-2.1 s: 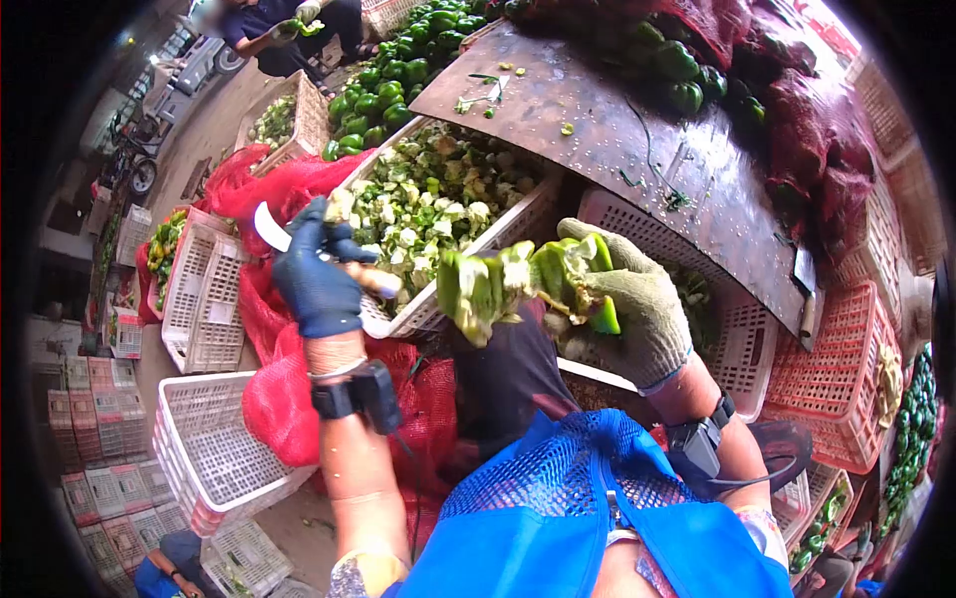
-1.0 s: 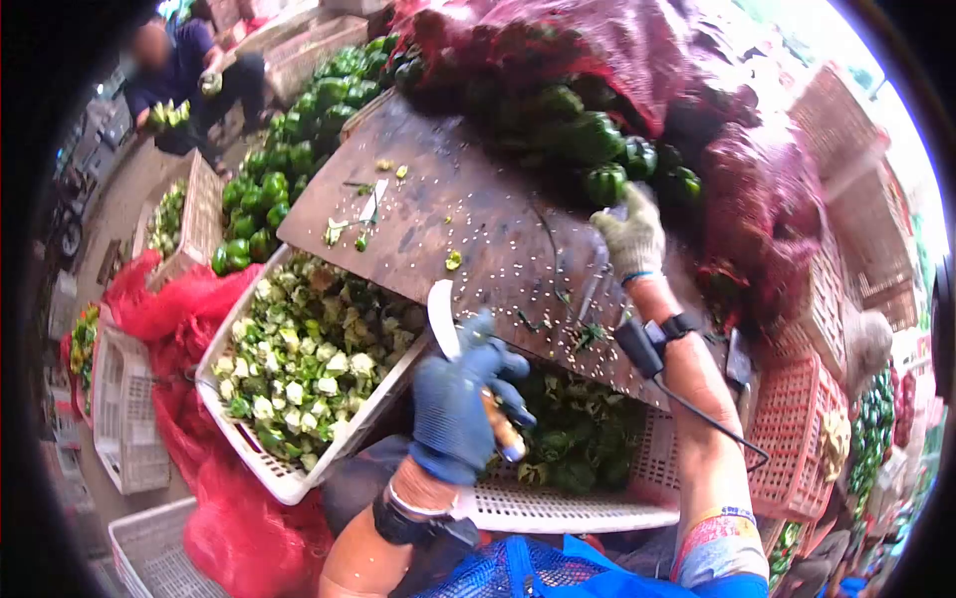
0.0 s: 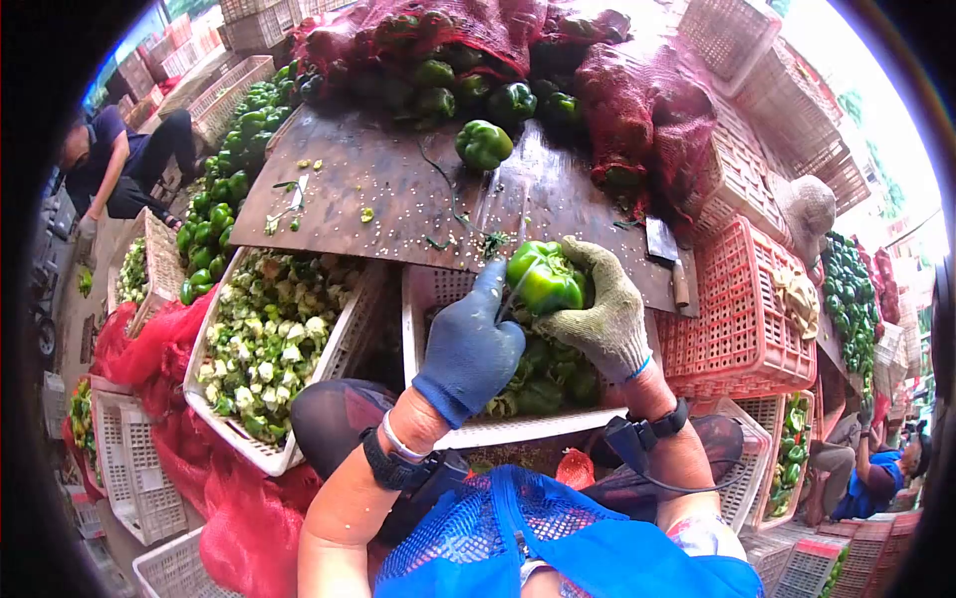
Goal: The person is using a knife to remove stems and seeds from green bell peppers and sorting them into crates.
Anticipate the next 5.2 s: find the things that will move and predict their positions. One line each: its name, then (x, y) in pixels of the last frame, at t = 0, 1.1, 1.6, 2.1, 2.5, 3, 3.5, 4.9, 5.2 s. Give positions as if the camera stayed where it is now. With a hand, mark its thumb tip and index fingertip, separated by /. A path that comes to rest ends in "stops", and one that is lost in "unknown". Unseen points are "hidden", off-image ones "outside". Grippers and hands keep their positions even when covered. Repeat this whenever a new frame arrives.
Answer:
curved knife with wooden handle: (511, 295) (507, 397) (507, 333) (535, 363) (509, 336) (510, 366) (454, 296) hidden (462, 372)
green bell pepper: (545, 278) (548, 427) (576, 389) (564, 396) (557, 375) (536, 387) (540, 355) hidden hidden
large green bell pepper with yellowish patch: (482, 145) (482, 145) (482, 145) (482, 145) (482, 145) (482, 145) (482, 145) (518, 340) (510, 318)
left hand: (500, 317)/(498, 256) (542, 454)/(543, 408) (511, 371)/(505, 326) (557, 395)/(558, 386) (520, 373)/(517, 360) (526, 402)/(526, 389) (470, 332)/(464, 326) (467, 408)/(449, 327) (461, 420)/(441, 348)
right hand: (549, 312)/(573, 243) (553, 472)/(549, 377) (586, 423)/(555, 356) (558, 424)/(545, 360) (549, 399)/(569, 333) (530, 425)/(532, 350) (527, 389)/(541, 318) (494, 424)/(514, 294) (494, 397)/(530, 297)

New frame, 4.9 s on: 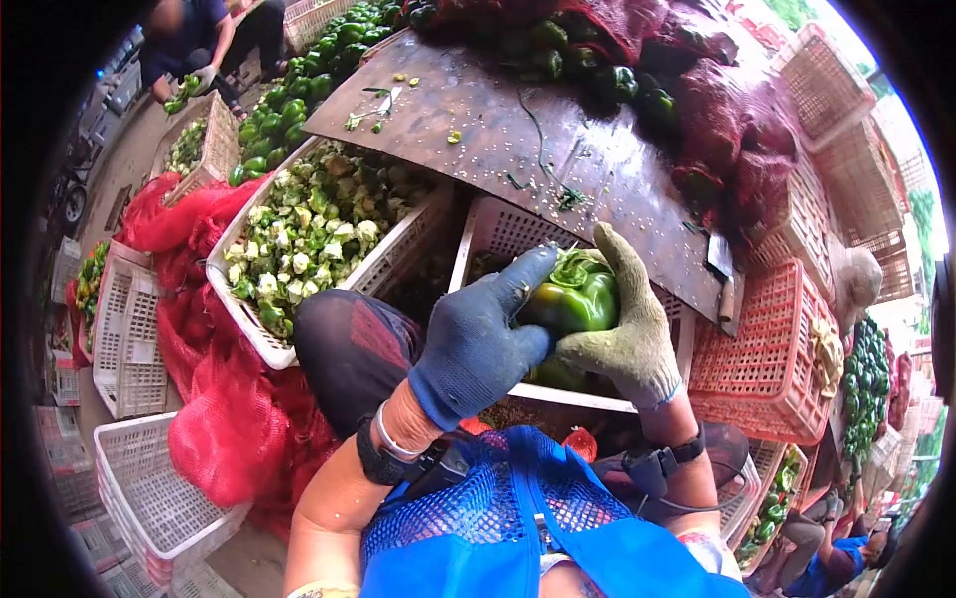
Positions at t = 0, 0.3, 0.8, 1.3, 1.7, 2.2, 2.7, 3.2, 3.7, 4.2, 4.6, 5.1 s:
curved knife with wooden handle: hidden (529, 293) (534, 262) (544, 310) (500, 285) (445, 256) (534, 261) (504, 278) (477, 367) (518, 279) (588, 352) (581, 338)
large green bell pepper with yellowish patch: (572, 296) (579, 286) (594, 284) (574, 322) (605, 365) (651, 329) (676, 374) (642, 355) (487, 280) (578, 306) (601, 350) (578, 369)
left hand: (525, 329)/(533, 242) (511, 343)/(515, 262) (559, 324)/(542, 250) (537, 330)/(537, 273) (515, 287)/(506, 265) (488, 280)/(483, 246) (582, 310)/(581, 273) (533, 333)/(544, 314) (461, 293)/(489, 305) (540, 324)/(544, 305) (566, 371)/(594, 307) (568, 344)/(572, 327)
right hand: (553, 349)/(602, 233) (558, 324)/(618, 239) (607, 308)/(634, 240) (584, 357)/(594, 282) (660, 373)/(601, 289) (707, 310)/(634, 278) (709, 359)/(667, 329) (676, 334)/(643, 317) (632, 315)/(589, 301) (583, 337)/(594, 276) (579, 348)/(584, 305) (561, 355)/(560, 328)

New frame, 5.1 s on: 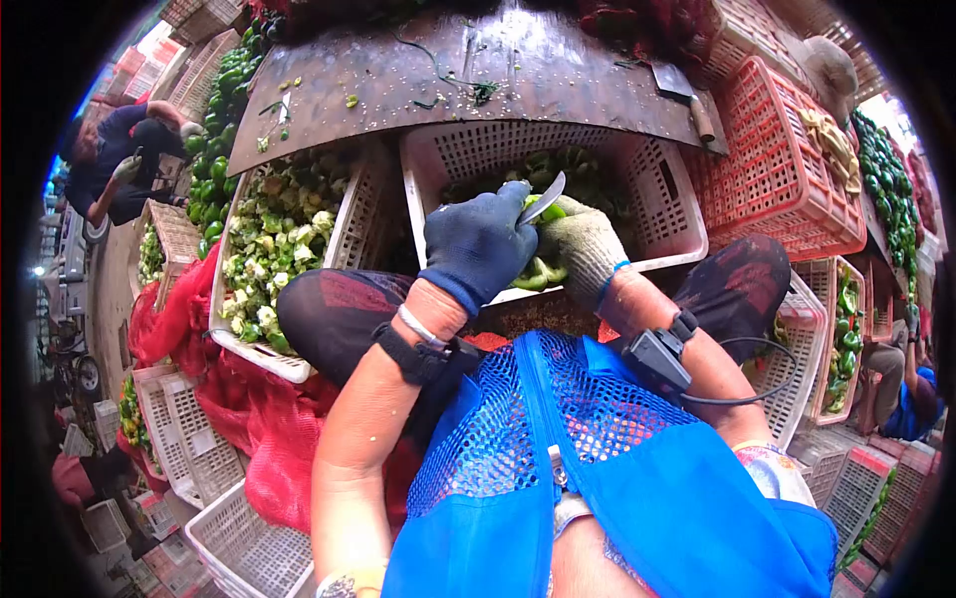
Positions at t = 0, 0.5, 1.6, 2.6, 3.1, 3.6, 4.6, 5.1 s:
curved knife with wooden handle: (538, 205) (419, 179) (388, 115) (411, 89) (465, 67) (506, 107) (488, 150) (539, 123)
large green bell pepper with yellowish patch: (544, 236) (750, 238) hidden hidden hidden hidden hidden hidden
dark green bell pepper: outside outside outside (486, 36) (510, 57) (547, 82) (541, 204) (580, 197)
left hand: (526, 217)/(523, 199) (428, 134)/(430, 121) (402, 111)/(409, 111) (433, 76)/(429, 80) (494, 71)/(480, 49) (512, 141)/(479, 87) (528, 205)/(489, 146) (539, 186)/(521, 114)
right hand: (531, 234)/(518, 208) (768, 222)/(750, 196) outside (484, 39)/(482, 6) (511, 76)/(525, 25) (562, 80)/(571, 36) (564, 222)/(551, 151) (607, 166)/(555, 144)

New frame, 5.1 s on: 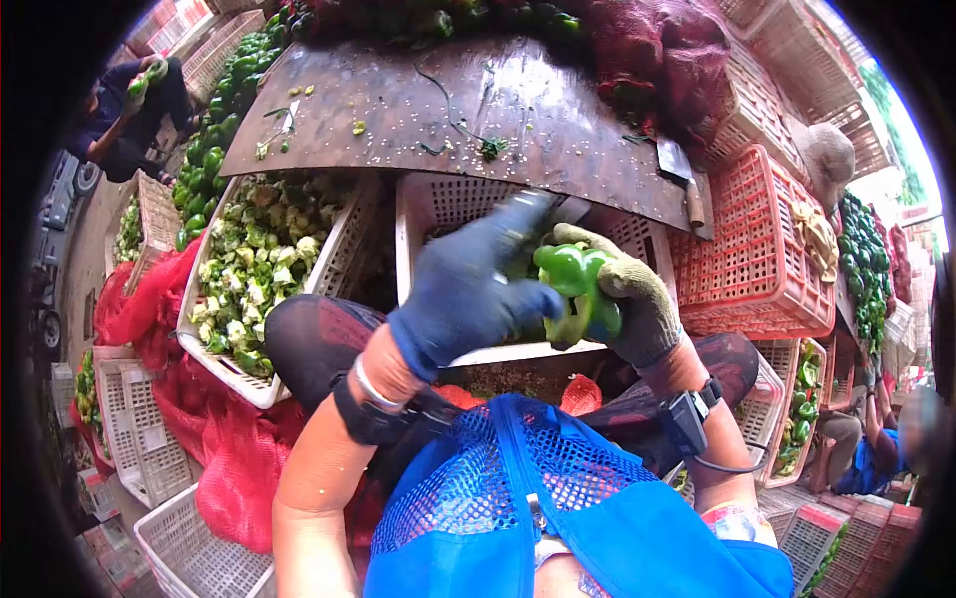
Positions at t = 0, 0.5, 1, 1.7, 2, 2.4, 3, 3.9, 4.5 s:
curved knife with wooden handle: (556, 217) (486, 208) (551, 247) (170, 196) (370, 135) (264, 130) (337, 164) (519, 206) (547, 201)
dark green bell pepper: (577, 292) (581, 302) (556, 285) (511, 197) hidden hidden hidden hidden hidden
left hand: (543, 280)/(539, 203) (516, 246)/(495, 199) (550, 258)/(545, 232) (179, 161)/(179, 141) (370, 105)/(386, 107) (249, 103)/(267, 94) (342, 160)/(343, 145) (386, 282)/(381, 281) (447, 234)/(416, 198)
right hand: (614, 279)/(562, 234) (623, 282)/(559, 237) (559, 265)/(535, 237) (591, 175)/(576, 148) (566, 131)/(562, 115) (426, 170)/(412, 150) (358, 244)/(360, 232) (504, 234)/(501, 226) (526, 261)/(518, 241)

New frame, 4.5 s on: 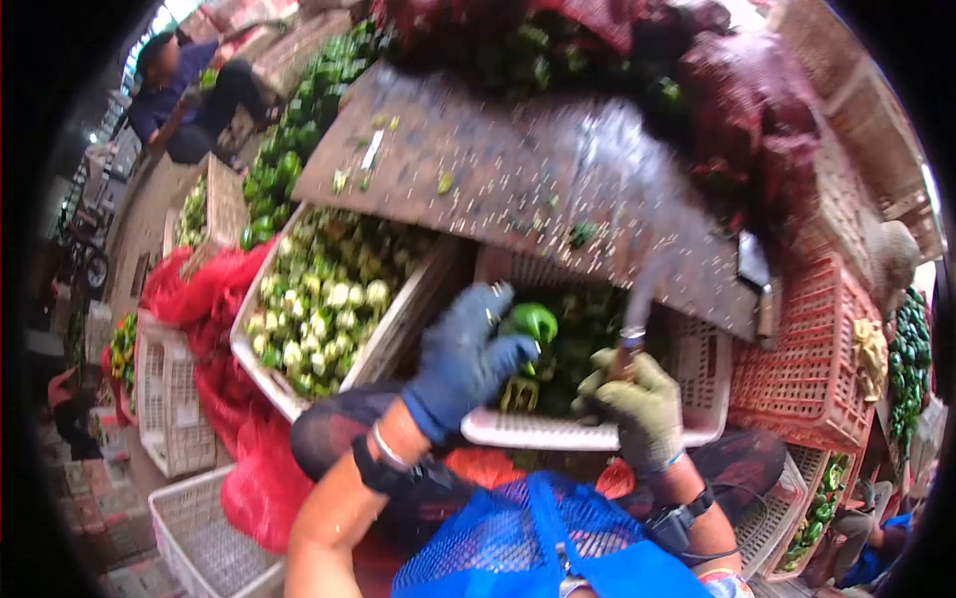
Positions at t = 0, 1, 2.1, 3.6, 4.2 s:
curved knife with wooden handle: (632, 329) (478, 175) (631, 251) (319, 228) (498, 229)
green bell pepper: hidden (510, 80) (657, 254) hidden hidden
glossy green bell pepper: hidden (526, 40) (526, 40) (526, 40) (670, 203)
left hand: (528, 345)/(501, 294) (491, 173)/(503, 176) (636, 289)/(638, 275) (369, 245)/(349, 216) (520, 249)/(523, 231)
right hand: (600, 391)/(596, 362) (510, 82)/(521, 65) (654, 270)/(648, 251) (666, 251)/(688, 222) (664, 193)/(677, 168)

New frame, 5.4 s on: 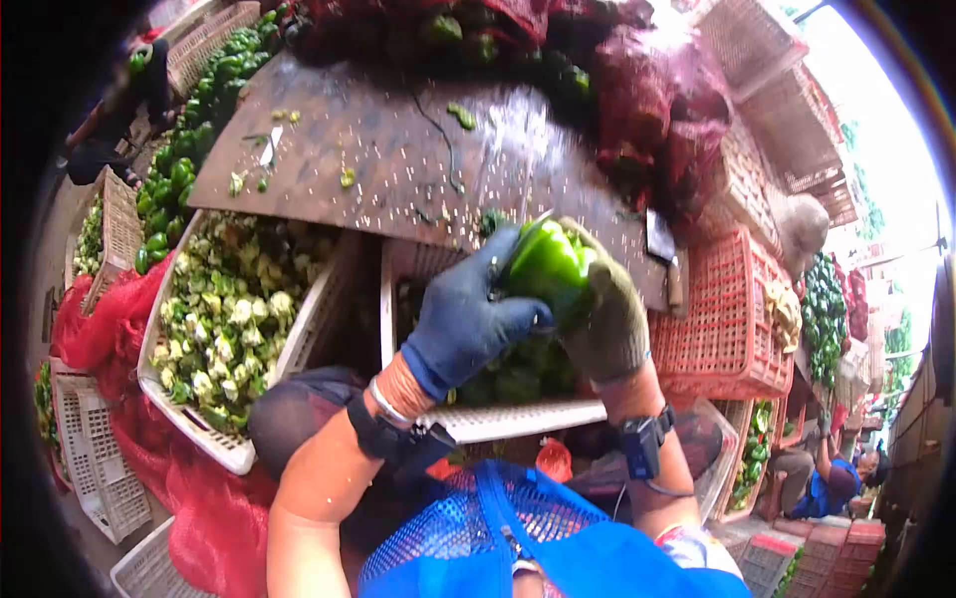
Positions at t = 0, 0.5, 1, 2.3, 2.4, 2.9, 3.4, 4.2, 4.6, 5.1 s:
curved knife with wooden handle: (515, 254) hidden hidden hidden hidden (532, 281) (519, 286) (563, 364) (571, 358) (458, 267)
glossy green bell pepper: (547, 269) (522, 319) (558, 285) (544, 345) (570, 352) (559, 310) (537, 299) (514, 317) (525, 338) (540, 366)
left hand: (540, 308)/(517, 227) (490, 277)/(492, 262) (493, 282)/(509, 246) (487, 299)/(491, 274) (484, 297)/(484, 266) (537, 317)/(515, 263) (522, 310)/(524, 286) (547, 363)/(533, 360) (547, 359)/(536, 358) (488, 300)/(494, 298)
right hand: (593, 264)/(566, 223) (554, 325)/(539, 290) (585, 278)/(532, 271) (588, 369)/(569, 313) (604, 362)/(586, 309) (578, 315)/(569, 289) (556, 315)/(547, 293) (526, 388)/(513, 319) (510, 378)/(517, 321) (544, 314)/(509, 295)

